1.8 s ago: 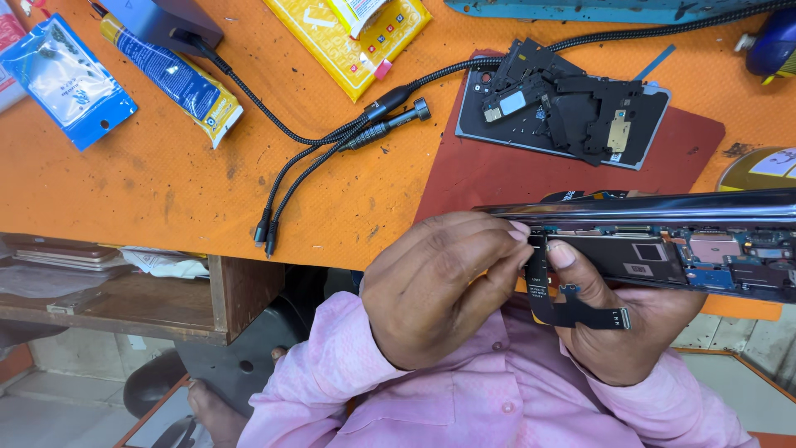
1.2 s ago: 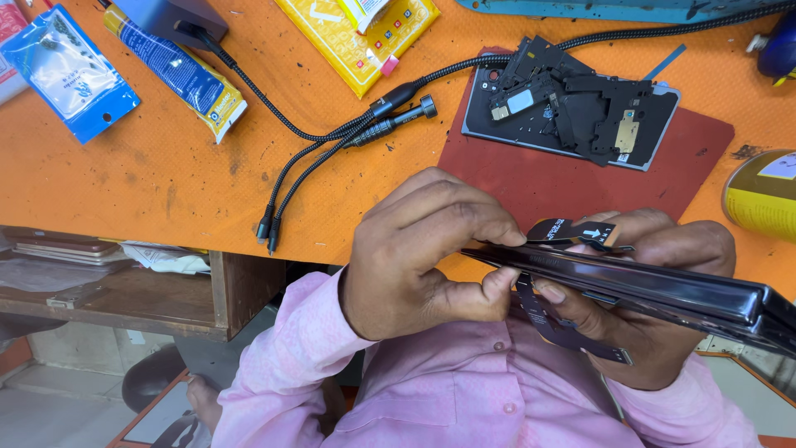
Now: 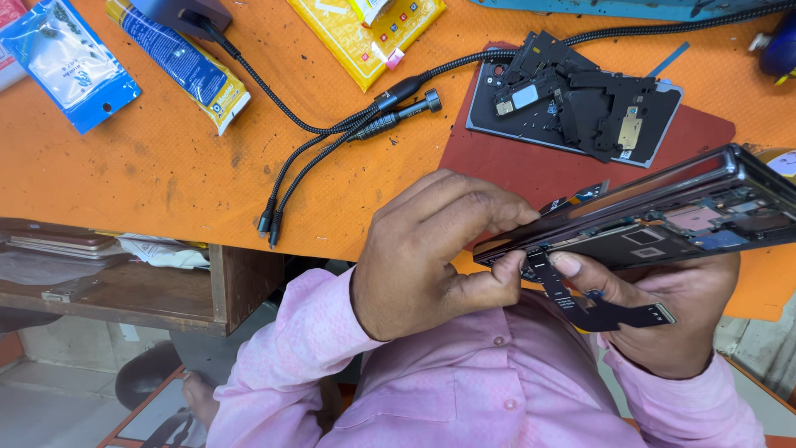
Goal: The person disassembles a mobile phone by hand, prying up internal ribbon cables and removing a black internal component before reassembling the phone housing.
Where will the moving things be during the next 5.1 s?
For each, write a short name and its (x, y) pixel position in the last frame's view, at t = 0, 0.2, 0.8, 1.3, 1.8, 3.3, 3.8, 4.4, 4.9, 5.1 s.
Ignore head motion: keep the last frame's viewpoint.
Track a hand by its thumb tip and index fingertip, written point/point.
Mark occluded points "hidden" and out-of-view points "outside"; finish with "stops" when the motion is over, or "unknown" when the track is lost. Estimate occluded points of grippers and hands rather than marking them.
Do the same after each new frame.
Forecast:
black foldable phone with exposed circuitry: (641, 221) (636, 219) (618, 181) (608, 161) (640, 168) (580, 280) (577, 280) (563, 283) (578, 272) (571, 237)
left hand: (519, 263)/(516, 222) (514, 256)/(512, 218) (525, 267)/(517, 218) (518, 253)/(506, 205) (540, 249)/(532, 226) (505, 285)/(525, 185) (502, 286)/(522, 187) (506, 292)/(501, 197) (503, 297)/(488, 195) (501, 292)/(490, 193)
right hand: (558, 254)/(581, 221) (552, 254)/(573, 223) (561, 238)/(606, 168) (597, 208)/(597, 164) (588, 267)/(629, 140) (524, 297)/(583, 199) (519, 300)/(585, 202) (512, 306)/(575, 204) (521, 300)/(614, 194) (515, 306)/(620, 176)

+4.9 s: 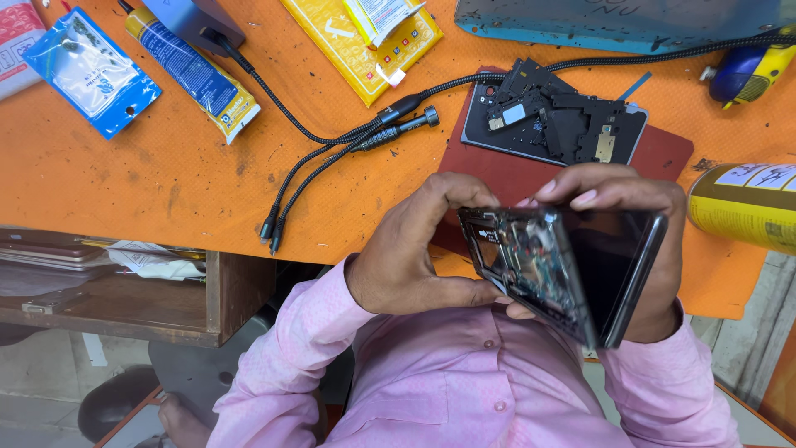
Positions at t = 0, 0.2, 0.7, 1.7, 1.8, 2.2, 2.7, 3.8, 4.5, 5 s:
black foldable phone with exposed circuitry: (566, 271) (559, 240) (540, 175) (541, 167) (541, 167) (539, 166) (536, 165) (520, 154) (529, 179) (542, 184)
left hand: (498, 298)/(484, 203) (496, 293)/(487, 202) (498, 272)/(479, 175) (506, 241)/(453, 167) (507, 240)/(453, 165) (495, 236)/(453, 160) (496, 227)/(446, 160) (482, 235)/(431, 149) (495, 261)/(441, 176) (504, 272)/(450, 195)
right hand: (517, 297)/(595, 202) (512, 302)/(599, 187) (551, 221)/(581, 161) (557, 206)/(600, 162) (560, 205)/(603, 161) (559, 204)/(603, 168) (557, 201)/(613, 169) (658, 197)/(625, 140) (574, 274)/(563, 202) (546, 251)/(557, 203)

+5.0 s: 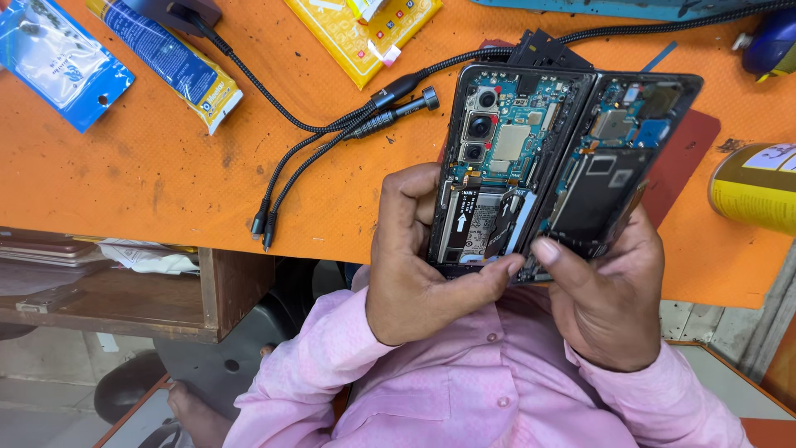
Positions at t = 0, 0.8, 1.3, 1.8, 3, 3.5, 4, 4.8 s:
black foldable phone with exposed circuitry: (557, 172) (586, 181) (585, 184) (568, 178) (576, 195) (594, 202) (609, 211) (593, 203)
left hand: (514, 267)/(455, 184) (511, 286)/(470, 171) (516, 283)/(484, 177) (491, 240)/(431, 131) (483, 268)/(501, 237) (509, 242)/(491, 219) (517, 274)/(515, 241) (490, 284)/(526, 278)
right hand: (560, 244)/(572, 192) (683, 247)/(622, 186) (590, 263)/(564, 177) (563, 238)/(556, 186) (551, 268)/(554, 197) (533, 267)/(550, 215) (541, 277)/(558, 225) (565, 276)/(567, 214)

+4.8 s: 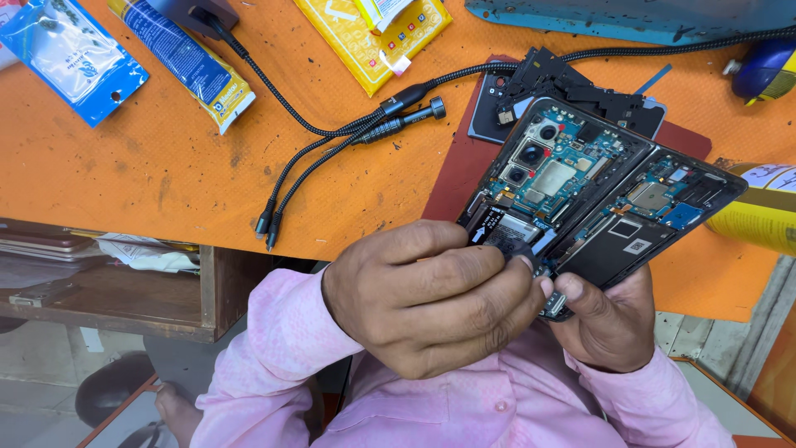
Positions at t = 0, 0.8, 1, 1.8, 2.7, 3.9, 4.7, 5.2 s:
black foldable phone with exposed circuitry: (595, 209) (602, 188) (601, 191) (605, 217) (585, 254) (577, 267) (585, 253) (580, 245)
left hand: (501, 283)/(537, 278) (508, 268)/(513, 236) (512, 256)/(508, 225) (515, 239)/(512, 210) (469, 265)/(519, 243) (466, 278)/(511, 252) (483, 256)/(510, 236) (475, 267)/(514, 234)
right hand: (567, 279)/(568, 220) (573, 246)/(580, 203) (569, 246)/(574, 208) (568, 265)/(584, 205) (556, 291)/(568, 233) (552, 301)/(568, 245) (559, 295)/(574, 233) (556, 293)/(580, 231)

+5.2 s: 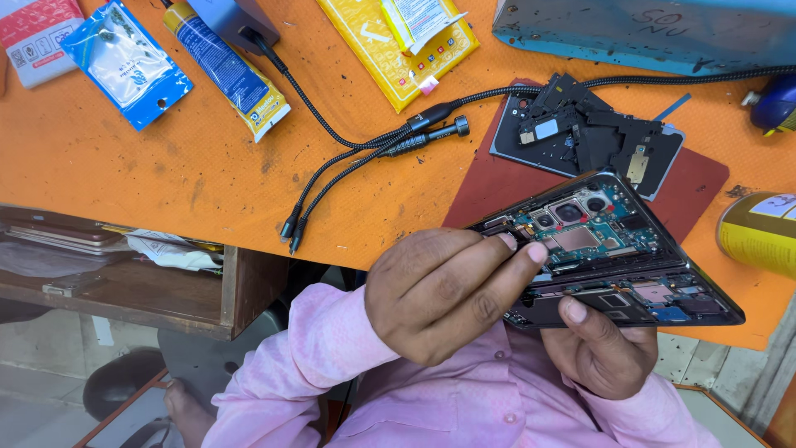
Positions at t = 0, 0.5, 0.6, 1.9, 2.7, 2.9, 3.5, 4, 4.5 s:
black foldable phone with exposed circuitry: (595, 261) (593, 264) (593, 261) (587, 266) (601, 274) (604, 274) (597, 281) (573, 279) (577, 280)
left hand: (493, 277)/(533, 248) (511, 301)/(525, 289) (509, 305)/(522, 298) (506, 276)/(514, 272) (531, 276)/(529, 256) (507, 306)/(535, 285) (498, 297)/(538, 272) (495, 275)/(529, 259) (491, 279)/(532, 252)
right hand: (569, 307)/(595, 247) (573, 307)/(590, 244) (574, 293)/(585, 248) (568, 296)/(580, 257) (570, 292)/(597, 263) (579, 304)/(606, 256) (570, 308)/(596, 267) (556, 308)/(574, 271) (561, 312)/(575, 256)

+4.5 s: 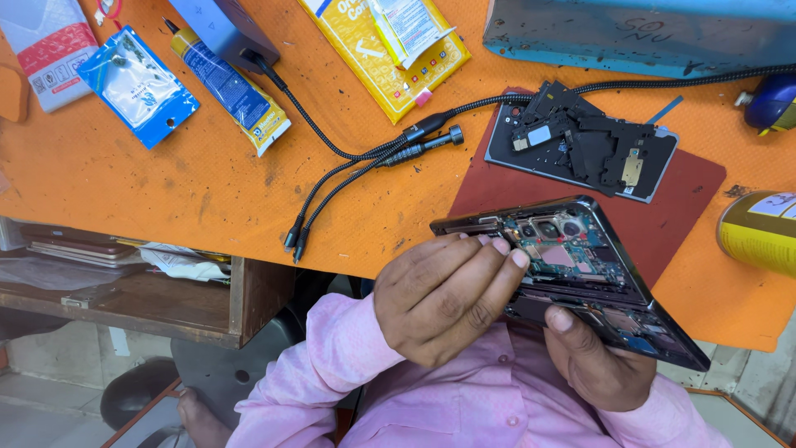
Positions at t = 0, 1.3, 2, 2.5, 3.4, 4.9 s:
black foldable phone with exposed circuitry: (572, 284) (567, 294) (571, 284) (574, 295) (573, 301) (577, 284)
left hand: (482, 283)/(517, 255) (480, 279)/(500, 266) (509, 266)/(499, 256) (485, 292)/(504, 286) (481, 278)/(511, 272) (514, 276)/(519, 260)
right hand: (557, 315)/(569, 260) (559, 323)/(571, 275) (559, 315)/(569, 263) (564, 322)/(575, 279) (561, 327)/(572, 278) (570, 319)/(583, 261)

